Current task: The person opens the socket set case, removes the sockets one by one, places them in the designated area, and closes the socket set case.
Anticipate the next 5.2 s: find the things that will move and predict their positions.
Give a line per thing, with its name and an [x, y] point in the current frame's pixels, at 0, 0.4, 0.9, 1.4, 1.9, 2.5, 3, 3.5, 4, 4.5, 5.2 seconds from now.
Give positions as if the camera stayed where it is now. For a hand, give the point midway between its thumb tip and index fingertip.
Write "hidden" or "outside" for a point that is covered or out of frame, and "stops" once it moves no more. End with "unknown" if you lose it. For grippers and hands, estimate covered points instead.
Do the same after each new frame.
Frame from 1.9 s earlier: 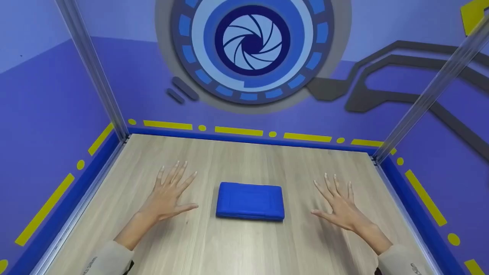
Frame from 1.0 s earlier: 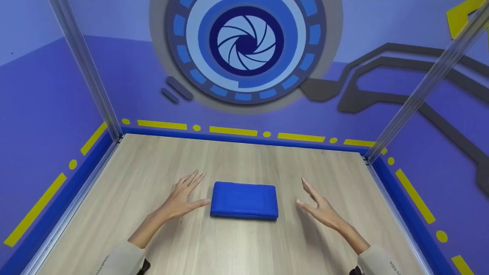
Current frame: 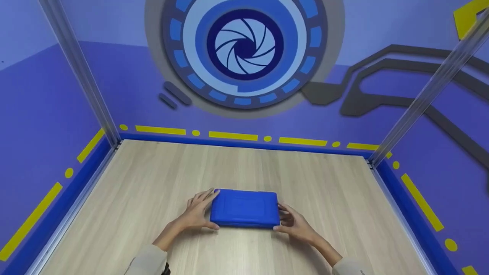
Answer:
blue plastic socket set case: [245, 209] [245, 208] [245, 208] [246, 206] [249, 200] [250, 198] [251, 200] [251, 201] [250, 201] [248, 204] [247, 207]
left hand: [222, 212] [224, 211] [225, 211] [226, 209] [230, 205] [228, 200] [229, 203] [229, 204] [229, 205] [223, 210] [223, 213]
right hand: [279, 217] [278, 216] [276, 216] [273, 214] [277, 205] [267, 216] [254, 210] [255, 212] [254, 210] [254, 219] [279, 219]

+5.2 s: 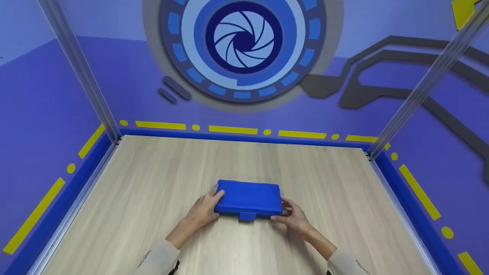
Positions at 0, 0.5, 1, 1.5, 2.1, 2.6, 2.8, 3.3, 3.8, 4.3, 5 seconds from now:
left hand: [224, 206] [226, 207] [227, 202] [227, 196] [228, 196] [227, 199] [226, 199] [225, 198] [226, 189] [225, 200] [225, 203]
right hand: [279, 210] [279, 209] [278, 207] [279, 205] [280, 204] [278, 204] [277, 204] [276, 202] [278, 189] [280, 178] [281, 180]

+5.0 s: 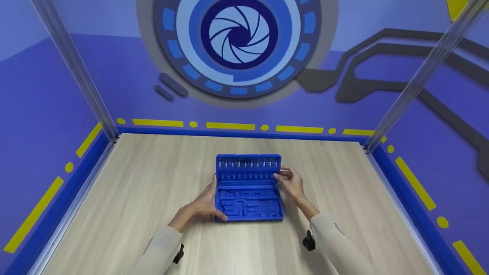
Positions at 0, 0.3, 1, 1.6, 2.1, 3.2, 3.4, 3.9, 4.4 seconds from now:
blue plastic socket set case: [248, 189] [249, 190] [248, 200] [249, 207] stops
small metal bit socket: [276, 163] [276, 163] [276, 163] [276, 163] [276, 163] [276, 163] [276, 163] [271, 179] [272, 178]
left hand: [224, 198] [224, 200] [226, 211] [224, 217] unknown
right hand: [279, 174] [274, 181] [272, 200] [273, 208] [273, 207] [277, 193] [277, 185] stops

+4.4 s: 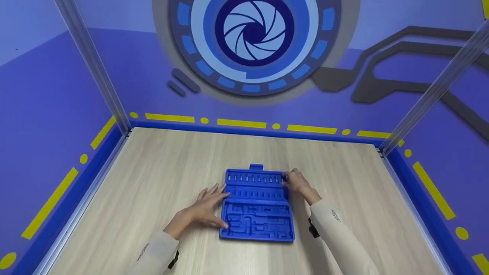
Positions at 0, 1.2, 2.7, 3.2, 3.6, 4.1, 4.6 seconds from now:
small metal bit socket: [283, 180] [283, 180] [288, 180] [300, 188] [299, 191] [299, 191] hidden
right hand: [285, 183] [286, 183] [290, 182] [302, 190] [302, 192] [301, 190] [297, 184]

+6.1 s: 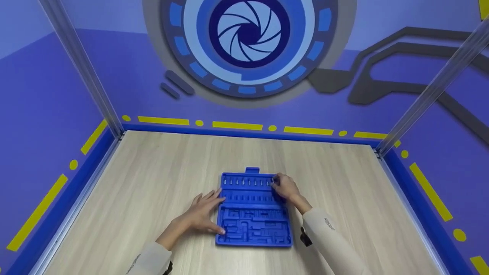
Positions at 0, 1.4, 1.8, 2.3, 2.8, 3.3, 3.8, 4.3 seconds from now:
small metal bit socket: [273, 182] [273, 182] [273, 183] [274, 182] [274, 180] [277, 178] [288, 183] [302, 189]
right hand: [275, 184] [275, 183] [276, 183] [277, 183] [276, 182] [280, 180] [291, 183] [305, 190]

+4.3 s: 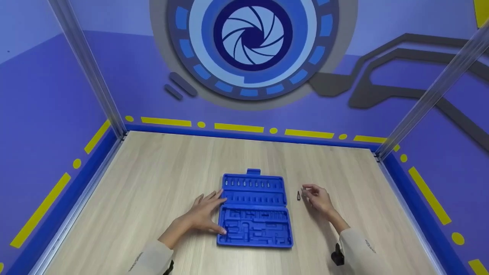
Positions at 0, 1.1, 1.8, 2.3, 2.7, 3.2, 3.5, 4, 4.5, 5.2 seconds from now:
small metal bit socket: [268, 185] [268, 185] [268, 185] [268, 184] [269, 184] [269, 182] [269, 180] [275, 184] [295, 185] [309, 195]
right hand: [305, 192] [303, 188] [273, 185] [272, 187] [271, 186] [271, 187] [270, 184] [276, 185] [298, 186] [310, 197]

